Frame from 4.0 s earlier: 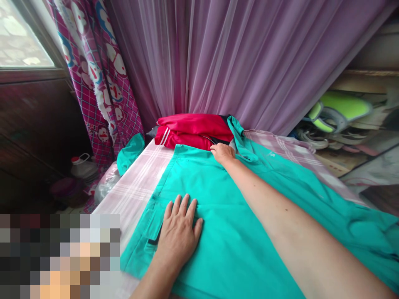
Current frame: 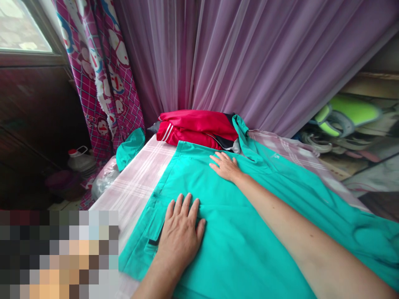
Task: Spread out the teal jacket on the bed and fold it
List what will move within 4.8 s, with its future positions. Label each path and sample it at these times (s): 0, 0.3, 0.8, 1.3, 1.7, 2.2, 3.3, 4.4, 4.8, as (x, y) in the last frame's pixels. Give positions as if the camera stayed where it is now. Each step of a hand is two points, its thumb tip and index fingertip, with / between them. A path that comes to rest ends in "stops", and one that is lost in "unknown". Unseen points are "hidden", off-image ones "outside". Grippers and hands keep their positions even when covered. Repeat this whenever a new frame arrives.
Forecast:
teal jacket: (248, 218) (244, 223) (244, 226) (237, 224) (235, 223) (237, 223) (239, 221) (254, 221) (269, 229)
left hand: (203, 220)/(199, 200) (201, 218)/(199, 199) (201, 216)/(198, 198) (198, 215)/(195, 197) (197, 215)/(194, 196) (195, 214)/(193, 194) (197, 212)/(194, 193) (210, 244)/(205, 220) (214, 250)/(208, 224)
right hand: (211, 165)/(210, 157) (210, 164)/(209, 156) (289, 200)/(287, 189) (301, 184)/(306, 179) (301, 182)/(305, 178) (286, 182)/(286, 174) (302, 219)/(294, 201) outside/(364, 272) outside/(355, 271)

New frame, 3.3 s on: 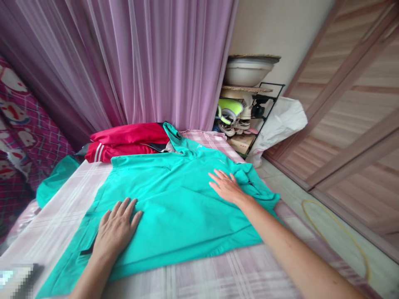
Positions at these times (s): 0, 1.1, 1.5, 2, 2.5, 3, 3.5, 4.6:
teal jacket: (173, 204) (177, 198) (184, 199) (186, 198) (184, 200) (186, 199) (190, 200) (183, 198)
left hand: (137, 213)/(135, 199) (144, 231)/(142, 215) (147, 233)/(145, 217) (146, 240)/(148, 223) (148, 252)/(148, 232) (148, 236)/(148, 220) (100, 231)/(82, 234) unknown
right hand: (210, 183)/(208, 175) (247, 206)/(241, 199) (238, 213)/(233, 200) (234, 219)/(230, 208) (236, 221)/(234, 208) (237, 221)/(236, 211) (239, 222)/(237, 212) (241, 223)/(239, 211)

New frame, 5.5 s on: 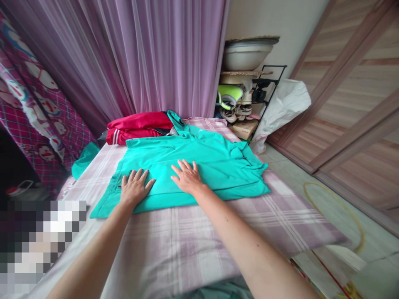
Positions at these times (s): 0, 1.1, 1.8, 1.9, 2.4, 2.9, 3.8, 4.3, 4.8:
left hand: (152, 180)/(148, 171) (168, 193)/(165, 182) (167, 193)/(166, 183) (168, 193)/(166, 184) (136, 193)/(138, 186) (127, 197)/(129, 190) (122, 198)/(126, 190) (123, 198)/(126, 190) (122, 199)/(123, 191)
right hand: (172, 176)/(173, 166) (240, 178)/(235, 175) (240, 181)/(236, 181) (241, 181)/(236, 181) (242, 181)/(237, 182) (162, 174)/(159, 174) (124, 174)/(125, 178) (124, 177)/(124, 179) (125, 186)/(124, 189)

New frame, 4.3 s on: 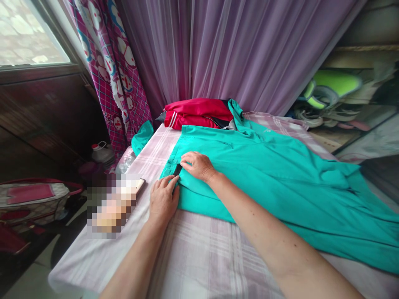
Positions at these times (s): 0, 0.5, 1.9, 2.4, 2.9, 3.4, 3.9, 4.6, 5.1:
teal jacket: (252, 174) (253, 176) (254, 179) (264, 184) (273, 189) (273, 187) (273, 194) (256, 183) (263, 191)
left hand: (177, 185)/(180, 177) (176, 186)/(177, 177) (177, 184)/(180, 173) (181, 189)/(184, 177) (177, 205)/(182, 195) (177, 200)/(179, 191) (177, 208)/(178, 200) (197, 186)/(193, 173) (195, 192)/(194, 183)
right hand: (181, 163)/(179, 165) (179, 173)/(177, 175) (284, 200)/(279, 187) (322, 213)/(307, 201) (344, 246)/(324, 232) (338, 236)/(318, 226) (345, 246)/(328, 241) (296, 210)/(294, 195) (328, 222)/(314, 213)

